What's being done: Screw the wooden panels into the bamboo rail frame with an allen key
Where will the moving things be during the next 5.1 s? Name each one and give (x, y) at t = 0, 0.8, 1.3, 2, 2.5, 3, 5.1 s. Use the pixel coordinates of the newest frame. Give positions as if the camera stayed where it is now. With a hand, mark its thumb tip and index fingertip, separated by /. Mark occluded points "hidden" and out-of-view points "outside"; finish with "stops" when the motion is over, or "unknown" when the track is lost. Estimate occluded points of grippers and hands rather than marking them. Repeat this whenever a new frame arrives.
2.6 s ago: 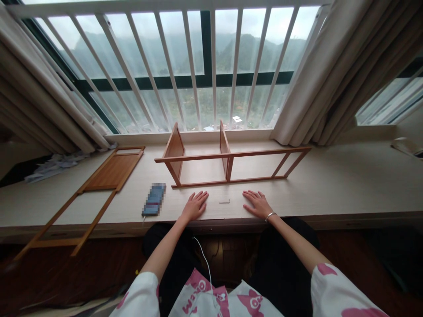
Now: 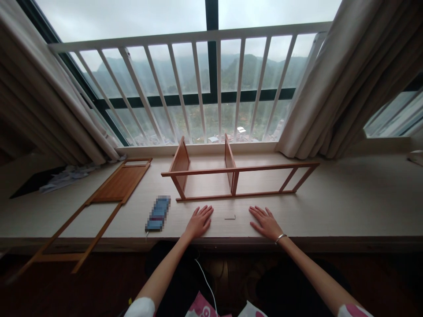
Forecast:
right hand: (254, 224)/(250, 210) (253, 225)/(250, 210) (253, 224)/(249, 210) (247, 220)/(244, 206) (247, 217)/(243, 205) unknown

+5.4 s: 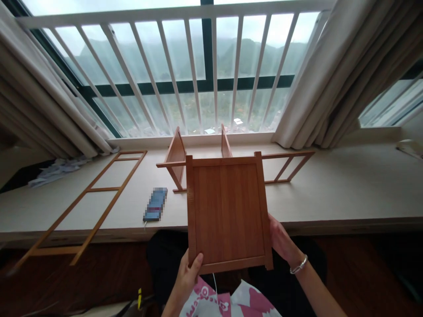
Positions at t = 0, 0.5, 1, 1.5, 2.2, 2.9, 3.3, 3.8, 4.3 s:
square wooden panel: (228, 212) (239, 234) (239, 244) (238, 244) (237, 243) (235, 243) stops
left hand: (199, 255)/(197, 239) (211, 257)/(212, 240) (214, 250)/(212, 237) (207, 244)/(209, 235) (204, 244)/(209, 237) (203, 244)/(205, 236) (211, 248)/(208, 236) (210, 249)/(210, 243) (212, 252)/(210, 242)
right hand: (274, 220)/(257, 211) (264, 238)/(260, 232) (261, 243)/(257, 238) (260, 244)/(257, 239) (261, 244)/(258, 239) (258, 244)/(254, 240) (257, 245)/(254, 241) (256, 245)/(252, 240) (255, 248)/(251, 241)

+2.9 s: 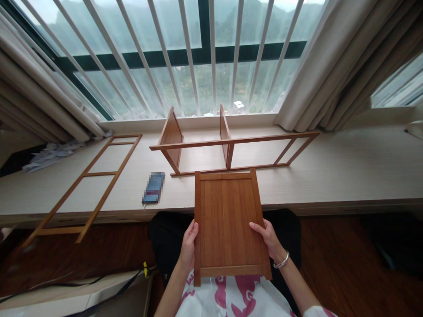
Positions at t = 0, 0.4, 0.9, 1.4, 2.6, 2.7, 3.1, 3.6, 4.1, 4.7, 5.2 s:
square wooden panel: (230, 224) (230, 225) (229, 225) (228, 226) (228, 221) (228, 221) (229, 222) (228, 222) (228, 222) (232, 218) (232, 215)
left hand: (198, 224)/(201, 217) (206, 228)/(204, 217) (205, 229)/(206, 223) (207, 232)/(205, 222) (197, 223)/(201, 218) (197, 223)/(202, 219) (197, 223)/(201, 219) (197, 224)/(202, 220) (198, 225)/(202, 220) (197, 222)/(203, 217) (194, 218)/(201, 214)

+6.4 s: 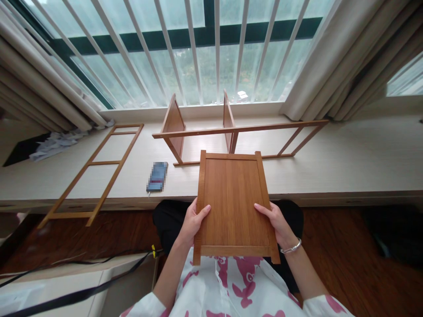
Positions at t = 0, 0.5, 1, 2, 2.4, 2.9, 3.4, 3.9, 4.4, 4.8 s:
square wooden panel: (234, 204) (232, 201) (244, 199) (265, 216) (270, 223) (276, 231) (261, 220) (211, 203) (207, 205) (215, 207)
right hand: (258, 206)/(254, 202) (272, 197)/(269, 184) (276, 194)/(264, 188) (258, 217)/(253, 211) (262, 224)/(257, 219) (262, 228)/(258, 225) (259, 226)/(262, 225) (241, 212)/(243, 205) (237, 212)/(238, 202) (245, 207)/(248, 190)

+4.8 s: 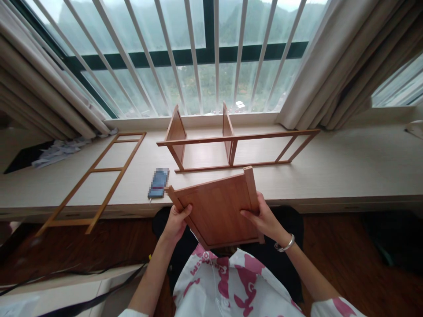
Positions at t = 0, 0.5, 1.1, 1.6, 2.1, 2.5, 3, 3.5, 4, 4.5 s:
square wooden panel: (217, 210) (248, 187) (272, 212) (257, 212) (237, 214) (228, 195) (231, 191) stops
left hand: (191, 208)/(189, 201) (202, 196)/(205, 193) (188, 179)/(186, 175) (200, 185)/(205, 184) (209, 207)/(213, 203) (205, 194)/(207, 193) (210, 187)/(207, 186) (205, 185)/(204, 184) (204, 185)/(200, 184) (204, 185)/(199, 180)
right hand: (245, 210)/(248, 194) (283, 190)/(278, 182) (271, 207)/(262, 204) (263, 191)/(255, 183) (235, 188)/(232, 182) (258, 182)/(259, 176) (258, 184)/(259, 182) (257, 183)/(257, 182) stops

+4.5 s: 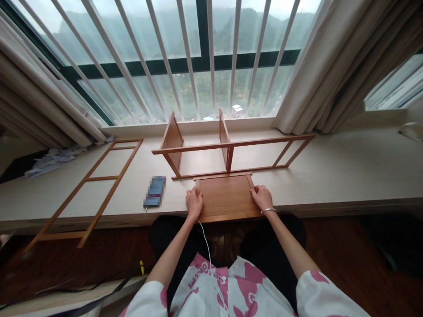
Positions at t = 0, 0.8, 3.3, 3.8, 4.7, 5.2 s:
small metal screw: hidden hidden hidden hidden (174, 186) (218, 190)

